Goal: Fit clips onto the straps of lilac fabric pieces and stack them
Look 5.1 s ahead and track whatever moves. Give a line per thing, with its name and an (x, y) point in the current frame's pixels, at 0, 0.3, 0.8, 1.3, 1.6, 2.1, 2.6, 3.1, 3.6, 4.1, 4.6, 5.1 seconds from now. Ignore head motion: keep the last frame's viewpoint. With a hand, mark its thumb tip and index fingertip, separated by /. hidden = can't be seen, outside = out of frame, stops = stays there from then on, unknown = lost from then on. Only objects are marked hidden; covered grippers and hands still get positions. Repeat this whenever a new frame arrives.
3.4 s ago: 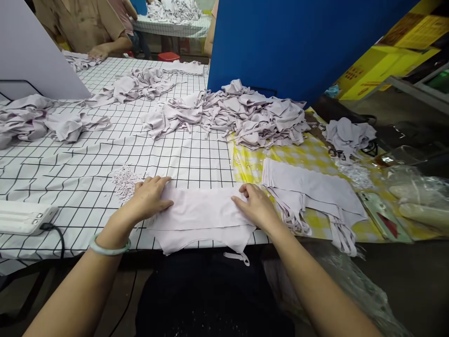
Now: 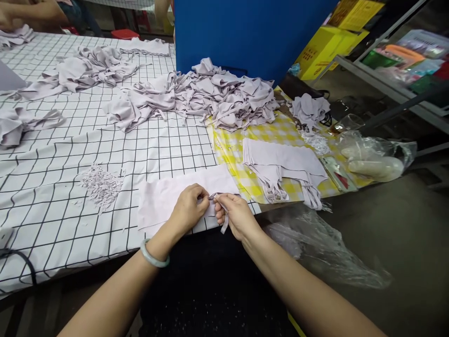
lilac fabric top with straps: (181, 194) (180, 194) (179, 193) (178, 192) (178, 192) (179, 192) (185, 193) (198, 196) (195, 204) (192, 211) (189, 210) (188, 206)
left hand: (204, 198)/(208, 201) (206, 201)/(209, 203) (205, 196)/(207, 197) (205, 195)/(207, 196) (206, 195)/(207, 197) (206, 195)/(208, 197) (210, 201)/(213, 204) (196, 210)/(196, 186) (151, 243)/(167, 238) (167, 253)/(180, 239) (176, 247)/(183, 243) (174, 244)/(179, 246)
right hand: (216, 197)/(216, 200) (213, 197)/(214, 200) (216, 194)/(216, 199) (214, 194)/(214, 198) (214, 193)/(213, 198) (211, 195)/(214, 202) (212, 212)/(210, 222) (219, 191)/(219, 173) (164, 275)/(160, 253) (202, 279)/(190, 267) (222, 229)/(221, 223) (181, 235)/(184, 244)

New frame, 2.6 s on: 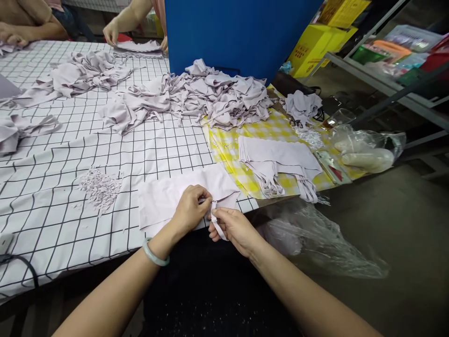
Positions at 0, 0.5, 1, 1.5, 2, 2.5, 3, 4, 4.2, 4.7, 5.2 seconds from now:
lilac fabric top with straps: (182, 192) (196, 195) (193, 202) (189, 209) (187, 208) (186, 205) (174, 207) (178, 212) (180, 209) (186, 199) (186, 196)
left hand: (208, 199)/(210, 202) (195, 209)/(194, 185) (150, 242)/(166, 237) (167, 252)/(179, 237) (176, 245)/(183, 241) (174, 243)/(178, 245) (173, 243)/(176, 250) (167, 253)/(168, 251) (173, 261)/(169, 270) (165, 214)/(172, 215) (166, 211)/(169, 214)
right hand: (210, 210)/(209, 219) (217, 189)/(216, 172) (165, 273)/(160, 253) (202, 275)/(190, 264) (220, 225)/(219, 220) (179, 233)/(184, 243) (176, 176)/(182, 184) (168, 251)/(165, 252) (169, 261)/(171, 260) (171, 220)/(179, 224) (170, 209)/(177, 213)

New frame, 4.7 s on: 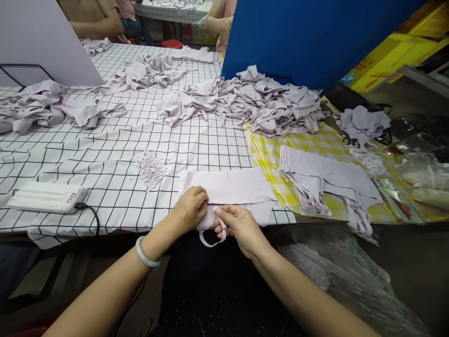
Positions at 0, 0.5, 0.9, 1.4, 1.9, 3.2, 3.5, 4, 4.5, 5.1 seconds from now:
lilac fabric top with straps: (226, 192) (226, 190) (226, 189) (226, 188) (225, 189) (224, 189) (225, 190) (227, 194) (223, 195) (406, 214)
left hand: (202, 202)/(209, 204) (204, 198)/(207, 203) (205, 199)/(207, 204) (205, 199)/(208, 203) (205, 199)/(207, 203) (206, 200)/(208, 204) (207, 199)/(209, 202) (201, 206)/(209, 188) (186, 182)/(184, 175) (339, 173)/(315, 170)
right hand: (213, 207)/(216, 213) (211, 197)/(215, 203) (212, 197)/(214, 202) (212, 200)/(215, 203) (213, 198)/(216, 203) (208, 200)/(213, 206) (207, 202)/(214, 208) (217, 249)/(211, 255) (255, 173)/(263, 175) outside

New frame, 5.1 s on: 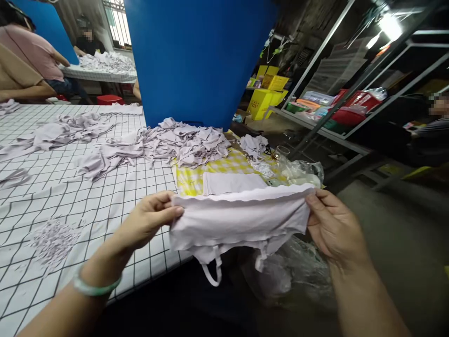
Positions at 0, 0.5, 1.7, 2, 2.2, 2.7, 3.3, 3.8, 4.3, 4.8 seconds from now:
lilac fabric top with straps: (240, 223) (239, 186) stops
lilac fabric top with straps: hidden hidden hidden (121, 152) (126, 178) (166, 250) (159, 241) (147, 221) (144, 234) (145, 230)
left hand: (185, 211)/(183, 209) (217, 175)/(209, 175) (160, 186)/(159, 179) (110, 195)/(109, 188) (107, 207)/(105, 191) (125, 248)/(129, 246) (138, 241)/(139, 225) (113, 212)/(107, 232) (123, 253)/(127, 238) (91, 232)/(102, 221)
right hand: (308, 196)/(306, 192) (263, 169)/(264, 174) (150, 171)/(150, 175) (129, 158)/(128, 160) (145, 197)/(147, 202) (184, 210)/(186, 214) (179, 237)/(179, 235) (168, 177)/(165, 175) (151, 238)/(152, 233) (180, 189)/(183, 187)

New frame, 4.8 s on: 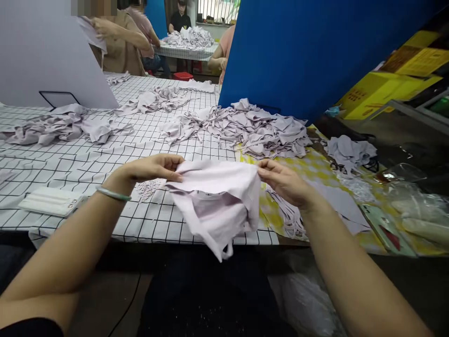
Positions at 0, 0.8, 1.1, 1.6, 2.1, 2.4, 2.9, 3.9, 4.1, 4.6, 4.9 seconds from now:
lilac fabric top with straps: (217, 198) (233, 195) (238, 191) (256, 228) (220, 216) (212, 214) (209, 206) (209, 219) (207, 225) (214, 221) (215, 211)
left hand: (181, 183)/(185, 177) (192, 196)/(199, 183) (225, 187)/(224, 167) (189, 221)/(197, 214) (152, 205)/(165, 189) (158, 211)/(162, 192) (162, 202)/(162, 184) (174, 200)/(170, 185) (180, 210)/(187, 198) (186, 216)/(190, 216) (183, 206)/(183, 191)
right hand: (260, 172)/(260, 171) (274, 172)/(276, 180) (260, 179)/(264, 187) unknown

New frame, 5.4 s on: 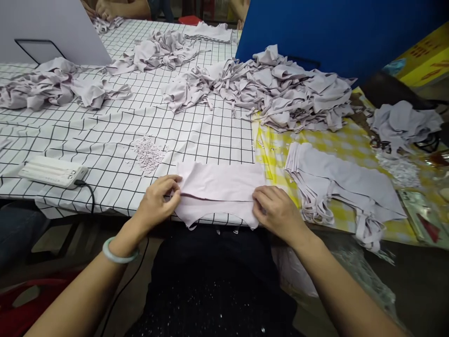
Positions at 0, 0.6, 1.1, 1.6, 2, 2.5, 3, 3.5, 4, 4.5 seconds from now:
lilac fabric top with straps: (219, 191) (223, 179) (221, 181) (223, 183) (222, 179) (220, 179) (214, 173) (212, 171) stops
left hand: (179, 189)/(179, 192) (176, 161)/(179, 149) (250, 217)/(266, 216) (259, 219)/(262, 221) (257, 203)/(261, 196) (246, 204)/(248, 208) (237, 181)/(242, 186) (236, 177)/(242, 184) stops
right hand: (259, 205)/(253, 204) (267, 163)/(274, 161) (259, 240)/(255, 238) (329, 226)/(311, 214) (278, 178)/(264, 182) (252, 210)/(248, 213) (244, 187)/(243, 192) (239, 183)/(239, 188) (241, 182)/(239, 187) (246, 179)/(244, 186)

